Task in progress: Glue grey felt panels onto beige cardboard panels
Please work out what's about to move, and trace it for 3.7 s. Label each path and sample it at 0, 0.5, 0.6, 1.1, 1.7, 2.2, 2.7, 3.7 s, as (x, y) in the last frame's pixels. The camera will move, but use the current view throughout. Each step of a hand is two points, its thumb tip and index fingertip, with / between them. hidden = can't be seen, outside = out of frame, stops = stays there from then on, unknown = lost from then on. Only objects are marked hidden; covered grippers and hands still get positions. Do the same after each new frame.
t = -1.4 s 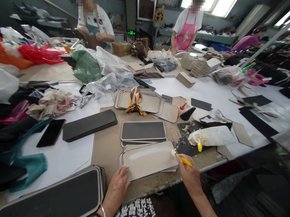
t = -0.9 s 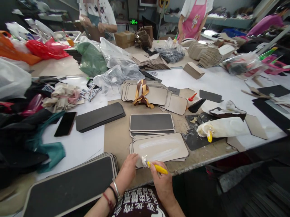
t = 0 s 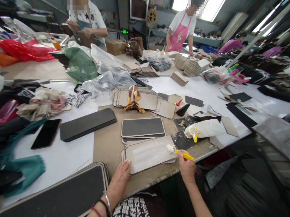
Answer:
yellow-handled glue brush: (180, 153) (184, 148) (176, 145) (149, 158) (139, 158) (170, 140) (164, 156) (139, 152)
left hand: (124, 173)/(132, 165) (123, 173)/(132, 164) (124, 173)/(132, 165) (125, 173)/(132, 167) (128, 173)/(130, 173) stops
right hand: (180, 152)/(179, 152) (181, 148)/(179, 147) (175, 147)/(172, 145) (150, 157)/(145, 153) (141, 158)/(139, 158) (169, 138)/(169, 139) (164, 155)/(163, 156) (143, 148)/(141, 149)

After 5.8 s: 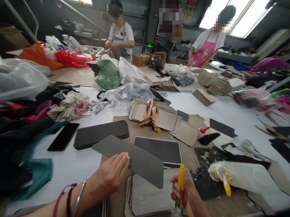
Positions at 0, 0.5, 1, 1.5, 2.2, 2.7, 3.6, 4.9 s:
yellow-handled glue brush: (180, 192) outside outside outside (212, 209) (197, 185) (195, 183) (193, 183)
grey felt panel: (130, 158) (156, 189) outside outside outside (166, 192) (165, 191) (164, 192)
left hand: (121, 166)/(130, 160) (143, 208)/(156, 196) outside outside outside (138, 182)/(134, 190) (141, 183)/(136, 191) (135, 191)/(131, 192)
right hand: (186, 171)/(174, 183) (197, 196)/(192, 210) outside outside (206, 209)/(202, 210) (194, 187)/(196, 192) (192, 184)/(192, 189) (189, 185)/(191, 189)

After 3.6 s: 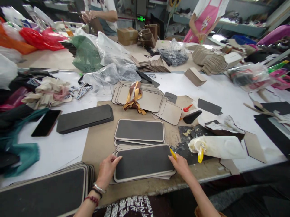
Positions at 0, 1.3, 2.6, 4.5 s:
grey felt panel: (144, 162) (143, 162) (142, 163) (58, 197)
beige cardboard panel: (144, 163) (144, 163) (137, 169) outside
left hand: (121, 157)/(117, 163) (116, 163)/(112, 164) (114, 161)/(111, 164) outside

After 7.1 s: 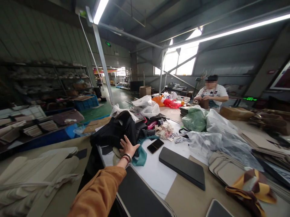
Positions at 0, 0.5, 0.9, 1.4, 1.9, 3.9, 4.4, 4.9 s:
black fabric bundle: (116, 133) (116, 134) (153, 146) stops
left hand: (137, 144)/(124, 136) (131, 141)/(126, 135) (154, 157)/(152, 157) outside outside (188, 203)/(195, 197) outside outside

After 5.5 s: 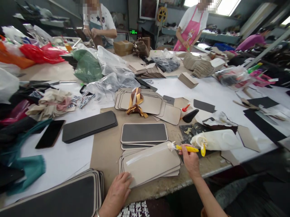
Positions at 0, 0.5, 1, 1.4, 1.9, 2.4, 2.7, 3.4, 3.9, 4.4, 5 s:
yellow-handled glue brush: (183, 148) (180, 153) (177, 160) (163, 177) (136, 192) (151, 176) (134, 165) (182, 153) (159, 171) (151, 171) (138, 165)

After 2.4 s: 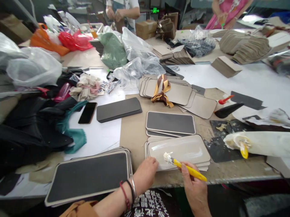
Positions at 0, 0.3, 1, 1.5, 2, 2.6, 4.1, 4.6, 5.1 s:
yellow-handled glue brush: (184, 167) (165, 152) (221, 151) (194, 164) (183, 162) (169, 153) (215, 167) (180, 166) (169, 155)
right hand: (186, 167)/(183, 165) (165, 152)/(163, 151) (222, 150)/(219, 149) (195, 164)/(191, 160) (184, 161)/(181, 159) (170, 153)/(168, 152) (214, 168)/(211, 163) (180, 166)/(176, 163) (170, 155)/(168, 154)

